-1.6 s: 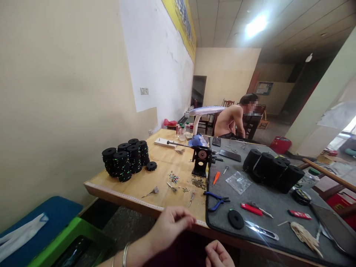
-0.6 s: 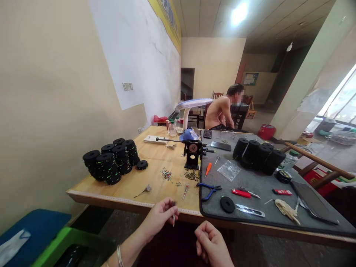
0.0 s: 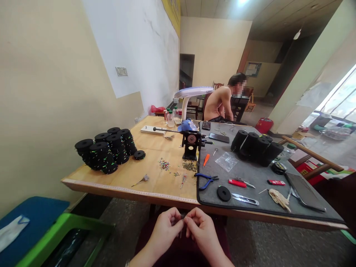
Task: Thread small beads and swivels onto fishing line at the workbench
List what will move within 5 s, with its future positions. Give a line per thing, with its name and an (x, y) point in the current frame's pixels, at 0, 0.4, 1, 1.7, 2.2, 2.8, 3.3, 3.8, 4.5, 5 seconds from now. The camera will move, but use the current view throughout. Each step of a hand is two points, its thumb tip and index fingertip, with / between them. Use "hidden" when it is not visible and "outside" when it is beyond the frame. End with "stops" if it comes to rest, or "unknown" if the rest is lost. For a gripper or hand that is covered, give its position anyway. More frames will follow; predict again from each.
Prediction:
dark stopper bead bunch on wire loops with white stem: (181, 222) (182, 222) (182, 221) (180, 216) (181, 219) (183, 221) (181, 222) (178, 215) (171, 219) (174, 213)
left hand: (187, 219)/(179, 224) (187, 220)/(182, 227) (188, 218)/(185, 221) (184, 216)/(183, 219) (184, 218)/(185, 220) (187, 222)/(189, 224) (190, 221)/(188, 226) (185, 212)/(186, 216) (184, 216)/(181, 222) (185, 210)/(182, 217)
right hand: (184, 216)/(187, 222) (185, 217)/(186, 224) (187, 216)/(189, 224) (185, 222)/(189, 231) (186, 221)/(190, 230) (188, 216)/(189, 221) (190, 214)/(193, 223) (187, 227)/(191, 231) (191, 221)/(193, 227) (192, 217)/(188, 218)

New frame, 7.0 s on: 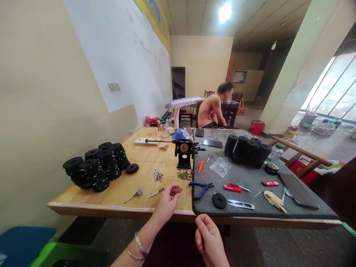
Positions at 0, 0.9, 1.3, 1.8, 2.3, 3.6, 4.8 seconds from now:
orange bead bunch on wire loops with thin stem: (178, 191) (181, 227) (182, 225) (177, 226) (174, 223) (178, 231) (174, 223)
left hand: (179, 193)/(180, 188) (186, 226)/(181, 231) (188, 226)/(182, 229) (185, 226)/(183, 228) (183, 223)/(181, 226) (185, 230)/(186, 233) (181, 220)/(182, 224)
right hand: (197, 217)/(196, 224) (183, 223)/(185, 229) (184, 222)/(187, 228) (186, 223)/(188, 231) (184, 225)/(187, 237) (188, 220)/(188, 229) (187, 240)/(188, 241)

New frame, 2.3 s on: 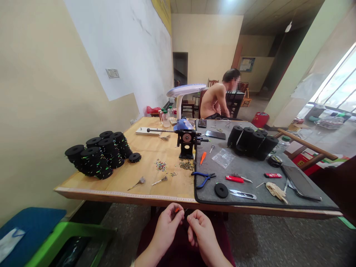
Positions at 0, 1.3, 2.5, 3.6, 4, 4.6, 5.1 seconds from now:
orange bead bunch on wire loops with thin stem: (177, 210) (181, 217) (177, 210) (171, 212) (176, 212) (179, 177) (179, 177)
left hand: (185, 210)/(184, 212) (188, 217)/(189, 219) (184, 208)/(184, 211) (184, 209)/(182, 216) (184, 210)/(184, 217) (174, 178)/(176, 168) (164, 184)/(166, 181)
right hand: (187, 212)/(189, 222) (191, 208)/(190, 216) (189, 225)/(190, 226) (189, 215)/(188, 220) (182, 212)/(183, 215) (192, 207)/(194, 214) (192, 208)/(193, 214)

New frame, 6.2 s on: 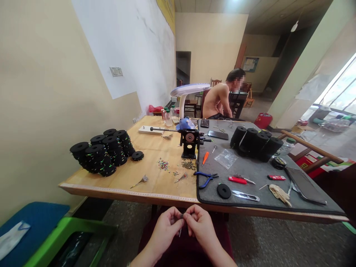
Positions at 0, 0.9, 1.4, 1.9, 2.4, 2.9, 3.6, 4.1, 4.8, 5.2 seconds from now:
dark stopper bead bunch on wire loops with white stem: (181, 222) (179, 218) (179, 216) (178, 216) (180, 221) (180, 220) (172, 209) (174, 219) (178, 213) (182, 219)
left hand: (188, 218)/(180, 221) (185, 213)/(182, 216) (186, 214)/(183, 218) (186, 215)/(184, 219) (187, 219)/(186, 223) (188, 220)/(186, 225) (181, 205)/(180, 211) (187, 214)/(186, 220) (185, 212)/(183, 208) (186, 213)/(180, 213)
right hand: (182, 212)/(187, 218) (185, 218)/(188, 227) (182, 220)/(186, 228) (185, 216)/(188, 225) (189, 211)/(191, 219) (188, 212)/(191, 220) (190, 225)/(193, 227) (187, 220)/(190, 226) (186, 213)/(190, 218) (190, 209)/(193, 216)

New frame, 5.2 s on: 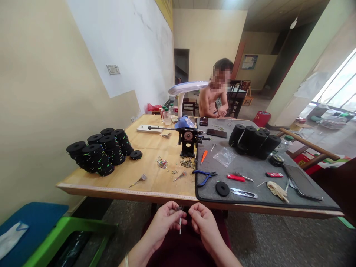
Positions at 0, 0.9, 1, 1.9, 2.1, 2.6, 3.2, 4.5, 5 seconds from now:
left hand: (185, 211)/(179, 210) (188, 215)/(181, 219) (189, 213)/(182, 217) (186, 210)/(183, 213) (186, 210)/(184, 213) (186, 211)/(183, 214) (190, 214)/(186, 218) (187, 222)/(187, 219) (189, 214)/(189, 217)
right hand: (189, 207)/(191, 213) (185, 210)/(187, 216) (185, 209)/(188, 216) (185, 214)/(188, 222) (184, 215)/(187, 222) (184, 214)/(187, 222) (188, 209)/(189, 215) (191, 209)/(194, 214) (188, 211)/(190, 216)

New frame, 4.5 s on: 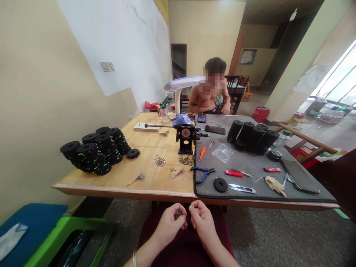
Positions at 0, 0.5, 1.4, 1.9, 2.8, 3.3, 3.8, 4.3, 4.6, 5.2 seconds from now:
dark stopper bead bunch on wire loops with white stem: (180, 216) (178, 213) (162, 206) (169, 214) (162, 182) (162, 180) (163, 177) stops
small dark metal swivel: hidden hidden hidden hidden hidden hidden hidden (181, 195) (179, 206) (179, 208)
left hand: (186, 219)/(185, 216) (187, 211)/(187, 214) (173, 198)/(172, 202) (185, 205)/(182, 212) (165, 181)/(166, 185) (175, 166)/(178, 166) (185, 160)/(184, 156) (183, 192)/(182, 191) (178, 206)/(179, 205) (178, 205)/(179, 206)
right hand: (189, 205)/(192, 210) (186, 208)/(188, 213) (190, 217)/(193, 220) (185, 213)/(188, 219) (183, 203)/(189, 208) (194, 202)/(195, 207) (197, 204)/(197, 208) (190, 209)/(191, 214) (181, 213)/(184, 222) (179, 212)/(182, 221)

